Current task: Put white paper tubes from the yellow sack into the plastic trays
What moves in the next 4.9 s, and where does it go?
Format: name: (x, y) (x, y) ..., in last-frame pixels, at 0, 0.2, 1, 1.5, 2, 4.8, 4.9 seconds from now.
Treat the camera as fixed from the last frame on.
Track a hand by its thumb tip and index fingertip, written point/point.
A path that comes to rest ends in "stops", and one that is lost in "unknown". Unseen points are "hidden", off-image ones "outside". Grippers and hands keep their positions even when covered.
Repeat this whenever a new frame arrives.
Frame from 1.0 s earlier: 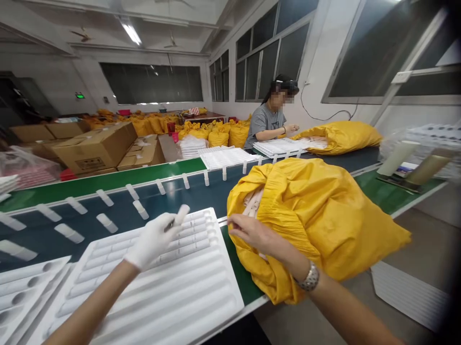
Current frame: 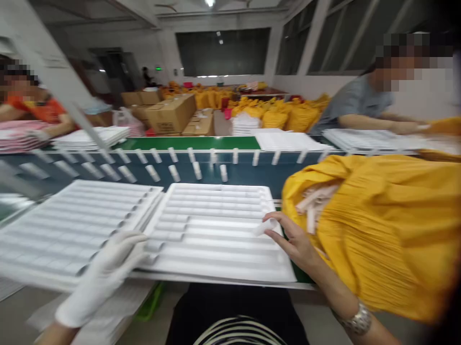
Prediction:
white plastic tube: (266, 226) (228, 235) (227, 252) (248, 262) (259, 264) (214, 174) (214, 174)
white paper sleeve: (146, 258) (135, 264) (172, 264) (225, 271) (238, 265) (214, 177) (214, 177)
white plastic tube: hidden hidden hidden hidden hidden (259, 246) (247, 250)
white paper sleeve: (152, 246) (152, 246) (152, 246) (152, 246) (152, 246) (148, 249) (186, 257)
left hand: (142, 253)/(147, 242) (136, 274)/(146, 260) (175, 272)/(179, 254) (237, 272)/(247, 264) (239, 270)/(248, 262) (160, 254)/(163, 246) (185, 263)/(189, 252)
right hand: (266, 231)/(263, 223) (234, 240)/(230, 232) (242, 254)/(242, 245) (263, 261)/(259, 252) (261, 265)/(258, 259) (262, 249)/(256, 240) (254, 253)/(247, 243)

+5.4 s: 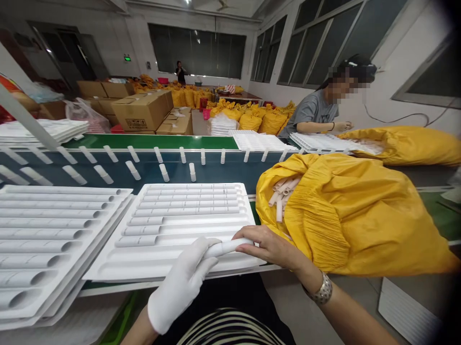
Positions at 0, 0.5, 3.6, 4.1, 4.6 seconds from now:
white plastic tube: (235, 245) (237, 250) (177, 175) stops
white paper sleeve: (215, 250) (226, 251) (179, 179) stops
left hand: (217, 256)/(223, 247) (226, 258)/(234, 249) unknown
right hand: (236, 249)/(231, 245) (233, 256)/(230, 254) unknown

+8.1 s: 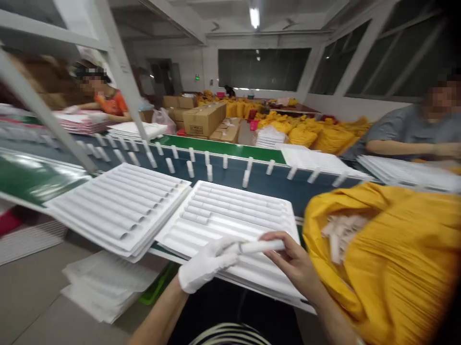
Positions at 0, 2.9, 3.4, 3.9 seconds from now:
white plastic tube: (262, 246) (254, 177) stops
white paper sleeve: (232, 249) (253, 180) stops
white plastic tube: hidden (327, 245) (268, 240) (263, 239)
white paper sleeve: hidden hidden (206, 220) (223, 226)
right hand: (271, 254)/(269, 245) (330, 252)/(322, 243) (271, 245)/(274, 239) (272, 244)/(269, 235)

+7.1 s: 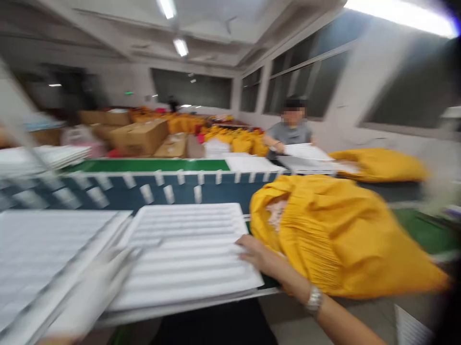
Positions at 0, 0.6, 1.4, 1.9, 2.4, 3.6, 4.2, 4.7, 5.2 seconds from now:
white plastic tube: (238, 249) (196, 258) (234, 276) (217, 212) (203, 190) (169, 194) stops
white paper sleeve: hidden (169, 266) (220, 282) (208, 221) (201, 197) (198, 194) stops
white plastic tube: hidden hidden hidden hidden hidden (270, 226) (261, 250) (216, 187) (213, 191)
white paper sleeve: hidden hidden hidden hidden hidden (236, 233) (239, 260) (213, 194) (210, 196)
left hand: (167, 231)/(166, 223) (172, 268)/(177, 263) (226, 279)/(237, 275) (214, 224)/(215, 223) (207, 195)/(204, 194) (235, 237)/(237, 235) (236, 270)/(245, 268) (215, 197)/(212, 198) (210, 193)/(206, 192)
right hand: (238, 258)/(232, 251) (204, 261)/(200, 254) (231, 290)/(229, 284) (256, 226)/(249, 218) unknown

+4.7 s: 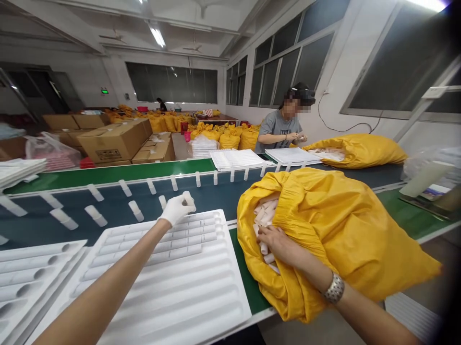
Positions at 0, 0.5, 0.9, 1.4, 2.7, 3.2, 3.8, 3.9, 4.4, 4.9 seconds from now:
white plastic tube: (188, 198) (191, 199) (142, 221) stops
white paper sleeve: (190, 203) (193, 203) (145, 223) stops
white plastic tube: hidden (261, 231) (230, 256) (214, 295) (185, 194) (177, 203) (165, 217) stops
white paper sleeve: hidden (195, 247) (192, 250) (195, 266) (187, 200) (179, 208) (166, 221) stops
white plastic tube: hidden hidden hidden hidden hidden (258, 238) (225, 256) (224, 257) (221, 271) (226, 297)
white paper sleeve: hidden hidden hidden hidden (176, 252) (176, 252) (176, 252) (176, 253) (191, 281) (207, 303)
left hand: (195, 204)/(192, 206) (192, 199)/(188, 198) (196, 255)/(198, 255) (200, 258)/(206, 253) (195, 199)/(192, 200) unknown
right hand: (260, 237)/(257, 244) (259, 239)/(252, 236) (232, 248)/(228, 239) (221, 254)/(220, 249) unknown

